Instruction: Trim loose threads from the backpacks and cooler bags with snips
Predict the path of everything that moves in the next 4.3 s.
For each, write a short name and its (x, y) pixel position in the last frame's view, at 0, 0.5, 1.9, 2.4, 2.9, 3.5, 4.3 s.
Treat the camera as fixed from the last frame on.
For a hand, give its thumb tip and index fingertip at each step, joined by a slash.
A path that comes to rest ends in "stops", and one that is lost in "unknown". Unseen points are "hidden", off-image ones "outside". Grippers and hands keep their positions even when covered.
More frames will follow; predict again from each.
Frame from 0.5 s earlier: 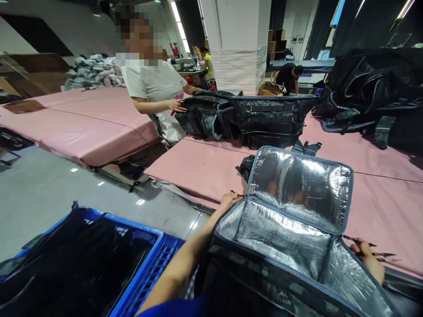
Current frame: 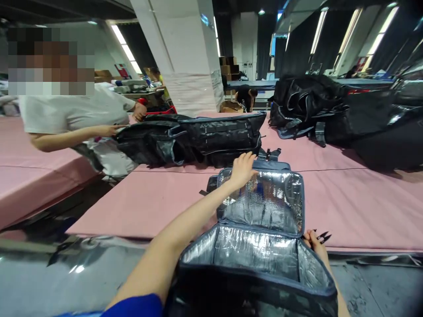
camouflage cooler backpack with silver lining: (254, 251) (263, 235) (258, 294) (255, 269) (250, 268) (255, 255) (262, 242)
black thread snips: (321, 238) hidden (299, 293) (301, 280) (296, 280) (316, 206) (351, 189)
left hand: (252, 171)/(252, 160) (263, 247)/(264, 250) (283, 285)/(289, 276) (176, 234)/(180, 239) unknown

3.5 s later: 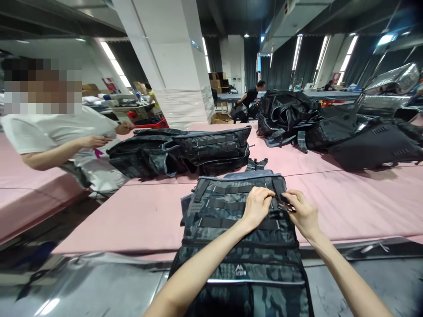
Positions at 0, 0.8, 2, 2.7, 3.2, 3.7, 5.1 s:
camouflage cooler backpack with silver lining: (239, 247) (244, 234) (244, 234) (243, 236) (244, 249) (241, 239) (225, 185)
black thread snips: (286, 203) (309, 187) (300, 191) (300, 192) (294, 194) (271, 182) hidden
left hand: (270, 197)/(275, 197) (285, 190)/(288, 191) (286, 191)/(288, 191) (289, 188)/(286, 189) (276, 194)/(280, 184) (174, 259)/(174, 248) (162, 250)/(164, 235)
right hand: (287, 206)/(285, 198) (295, 185)/(292, 191) (298, 192)/(299, 189) (300, 192)/(298, 190) (292, 196)/(289, 196) (252, 178)/(252, 176) unknown

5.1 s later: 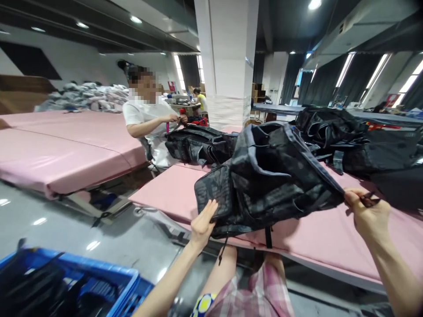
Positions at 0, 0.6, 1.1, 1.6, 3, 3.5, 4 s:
camouflage cooler backpack with silver lining: (268, 183) (256, 195) (260, 199) (242, 225) (271, 245) (268, 248) (266, 251)
black thread snips: hidden (316, 173) (309, 178) (297, 168) (330, 219) (329, 221) (373, 267)
left hand: (213, 221)/(219, 209) (229, 239)/(231, 227) (251, 211)/(250, 205) (220, 184)/(219, 188) (315, 214)/(310, 215) (312, 215)/(307, 216) (310, 211)/(304, 209)

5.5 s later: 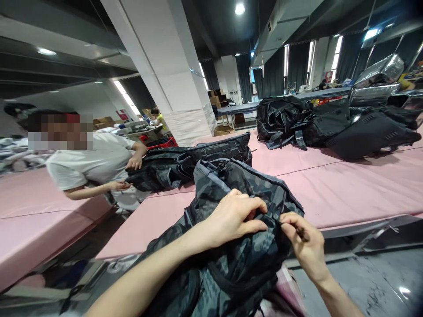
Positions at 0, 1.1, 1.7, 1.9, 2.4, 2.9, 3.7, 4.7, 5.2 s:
camouflage cooler backpack with silver lining: (228, 242) (245, 228) (243, 229) (243, 229) (242, 228) (243, 231) (243, 234) (240, 237) (234, 240)
black thread snips: (299, 232) (328, 206) (326, 210) (326, 210) (327, 200) (336, 218) (323, 217) (329, 213) (310, 220)
left hand: (267, 228)/(264, 216) (295, 203)/(300, 207) (292, 203)/(304, 205) (292, 204)/(307, 206) (296, 206)/(304, 207) (297, 206)/(301, 205) (301, 209)/(301, 208) (294, 206)/(297, 209) (277, 208)/(289, 216)
right hand: (287, 224)/(284, 225) (321, 209)/(325, 202) (321, 212)/(322, 206) (321, 213)/(322, 206) (335, 201)/(319, 203) (332, 222)/(336, 214) (324, 222)/(323, 214) (327, 212)/(314, 209) (292, 220)/(287, 224)

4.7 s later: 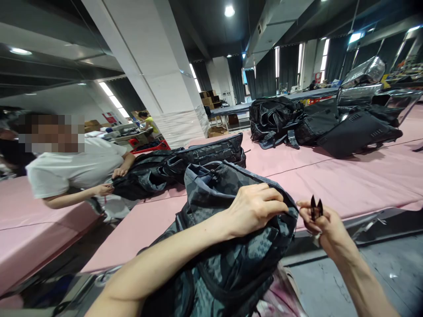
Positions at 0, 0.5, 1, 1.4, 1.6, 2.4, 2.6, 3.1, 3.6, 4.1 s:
camouflage cooler backpack with silver lining: (228, 242) (222, 246) stops
black thread snips: (316, 211) (298, 220) (286, 231) (283, 233) (282, 232) (284, 236) (316, 237) (308, 230) (280, 236) (293, 243)
left hand: (282, 207)/(286, 209) (265, 210)/(277, 217) (262, 238)/(259, 229) (262, 234)/(259, 231) (262, 234)/(258, 232) (263, 236)/(260, 233) (263, 236)/(258, 234) (263, 236)/(258, 234) (264, 236)/(259, 234) (263, 235)/(262, 233)
right hand: (314, 211)/(302, 208) (281, 221)/(277, 225) (279, 236)/(278, 221) (283, 237)/(283, 229) (283, 237)/(282, 229) (271, 234)/(274, 242) (287, 233)/(289, 245) (289, 228)/(289, 229) (281, 239)/(277, 237) (288, 234)/(283, 236)

